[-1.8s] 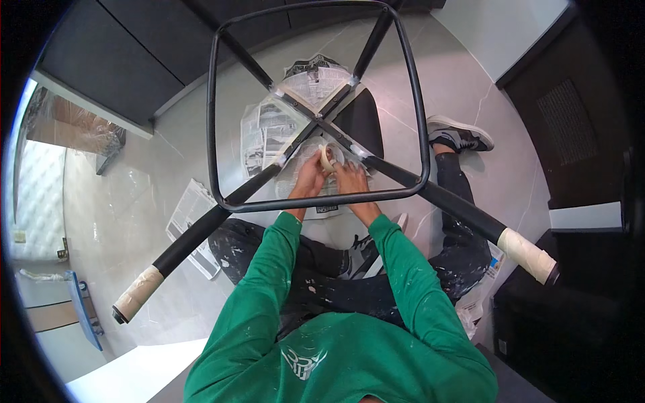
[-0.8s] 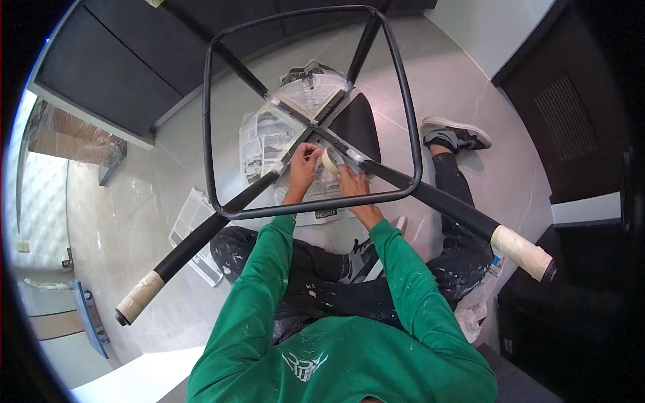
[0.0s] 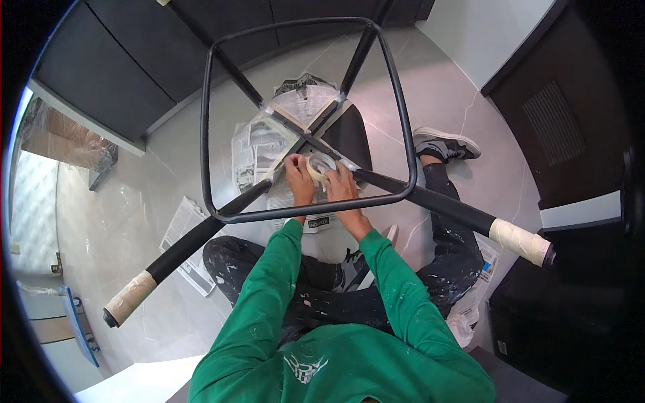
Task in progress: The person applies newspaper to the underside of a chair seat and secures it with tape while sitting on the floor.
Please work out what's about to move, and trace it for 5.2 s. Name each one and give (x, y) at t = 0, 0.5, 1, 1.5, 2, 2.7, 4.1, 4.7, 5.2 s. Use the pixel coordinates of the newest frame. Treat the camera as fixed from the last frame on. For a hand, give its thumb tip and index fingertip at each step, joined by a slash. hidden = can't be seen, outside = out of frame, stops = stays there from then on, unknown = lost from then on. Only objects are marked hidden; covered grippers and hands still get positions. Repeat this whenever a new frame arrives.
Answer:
roll of beige masking tape: (321, 166) (335, 177) (341, 189) (335, 184) (330, 181) stops
left hand: (301, 157)/(300, 157) (294, 135)/(294, 137) (306, 151)/(309, 152) (305, 154)/(303, 153) (308, 156)/(303, 152) (309, 158)/(307, 155) (311, 162)/(309, 159) (312, 163)/(307, 160) (319, 176)/(318, 154)
right hand: (328, 182)/(329, 171) (335, 193)/(342, 179) (344, 200)/(347, 191) (338, 195)/(338, 176) (331, 191)/(333, 172) (331, 190)/(332, 172) (327, 191)/(329, 173) (326, 189)/(328, 173) (330, 186)/(330, 167)

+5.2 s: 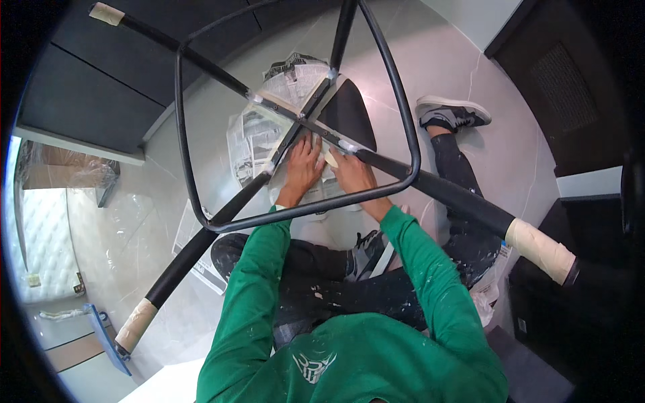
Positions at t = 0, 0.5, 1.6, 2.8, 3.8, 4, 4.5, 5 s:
roll of beige masking tape: (334, 160) (373, 189) hidden hidden (407, 191) stops
left hand: (324, 159)/(319, 136) (322, 158)/(314, 135) (353, 184)/(356, 163) (354, 188)/(353, 167) (344, 187)/(343, 164) (349, 185)/(348, 162) (341, 180)/(335, 151) (337, 166)/(312, 138)
right hand: (335, 169)/(333, 149) (370, 179)/(362, 170) (362, 174)/(359, 168) (351, 170)/(350, 159) (351, 157)/(352, 159) (356, 155)/(357, 156) (353, 161)/(353, 157) (354, 159)/(352, 159)

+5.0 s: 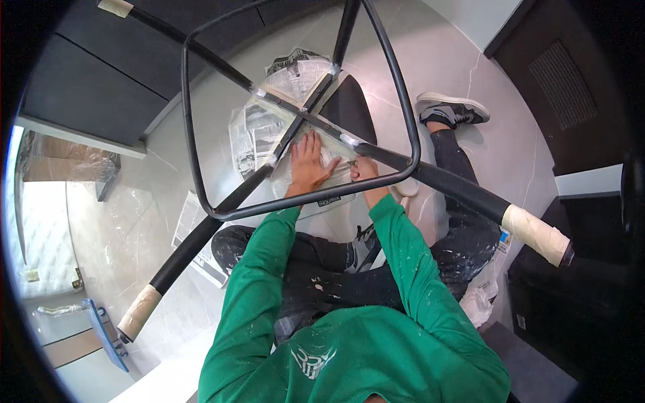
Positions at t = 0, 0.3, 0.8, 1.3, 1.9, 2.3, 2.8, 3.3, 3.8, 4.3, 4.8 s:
left hand: (340, 159)/(315, 132) (338, 150)/(313, 127) (320, 165)/(312, 147) (305, 161)/(299, 151) (314, 182)/(305, 165) (318, 185)/(310, 168) (313, 188)/(295, 168) (320, 178)/(307, 148) (319, 186)/(300, 158) (317, 182)/(310, 156) (313, 187)/(306, 159)
right hand: (356, 154)/(355, 154) (362, 154)/(362, 149) (337, 162)/(334, 145) (326, 155)/(322, 142) (326, 152)/(320, 137) (323, 153)/(306, 140) (326, 150)/(309, 141) (325, 150)/(313, 142) (322, 155)/(306, 144) (317, 159)/(302, 142) (403, 187)/(412, 184)

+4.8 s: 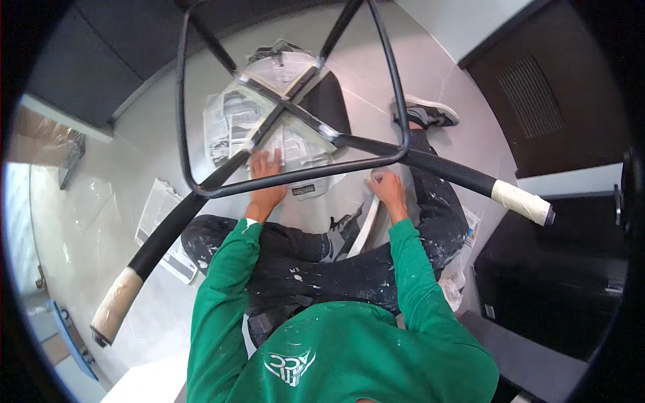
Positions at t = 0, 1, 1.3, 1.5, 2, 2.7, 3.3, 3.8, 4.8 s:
roll of beige masking tape: (377, 180) (269, 155) (272, 153) (268, 155) (242, 183) (230, 179) hidden hidden hidden
left hand: (281, 178)/(276, 149) (271, 167)/(263, 156) (275, 166)/(264, 153) (275, 165)/(260, 153) (248, 185)/(246, 188) (241, 182)/(242, 181) (245, 179)/(242, 181) (248, 179)/(246, 180) (248, 180)/(247, 176)
right hand: (369, 182)/(377, 180) (277, 147)/(282, 139) (283, 137)/(286, 135) (282, 138)/(285, 137) (283, 121)/(287, 121) (290, 118)/(294, 118) (289, 121)/(294, 121) (290, 122)/(295, 121) (284, 130)/(289, 127)

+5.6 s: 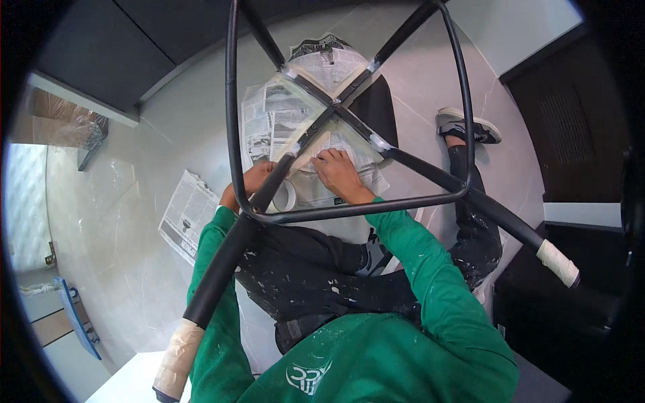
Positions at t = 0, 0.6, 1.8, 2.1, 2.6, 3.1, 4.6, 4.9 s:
roll of beige masking tape: (283, 195) (285, 191) (281, 200) (279, 199) (284, 196) (280, 198) (304, 188) (296, 197)
right hand: (320, 170)/(315, 161) (326, 180)/(305, 168) (327, 181)/(304, 168) (323, 179)/(305, 168) (325, 179)/(309, 163) (308, 176)/(314, 145) (318, 152)/(323, 141) (298, 186)/(301, 176)

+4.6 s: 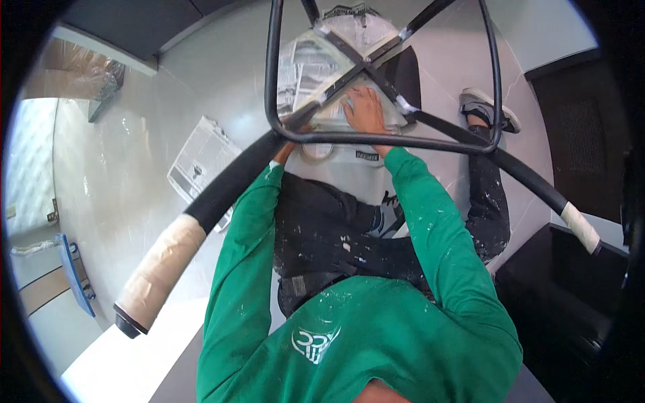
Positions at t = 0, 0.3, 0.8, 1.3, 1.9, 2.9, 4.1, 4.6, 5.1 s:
roll of beige masking tape: (317, 145) (309, 151) (307, 154) (289, 158) (283, 158) (368, 205) (396, 205) (398, 203) (398, 200)
left hand: (307, 129)/(303, 122) (308, 127)/(305, 121) (306, 128)/(305, 124) (305, 126)/(305, 125) (306, 122)/(307, 124) (267, 124)/(266, 131) (300, 110)/(296, 107) (331, 124)/(307, 113) (400, 186)/(396, 177)
right hand: (336, 108)/(342, 97) (314, 138)/(318, 129) (302, 127)/(298, 135) (295, 128)/(299, 130) (285, 147)/(288, 142) (388, 200)/(391, 202) (414, 201)/(415, 202) (409, 195)/(410, 193) (407, 181)/(403, 175)

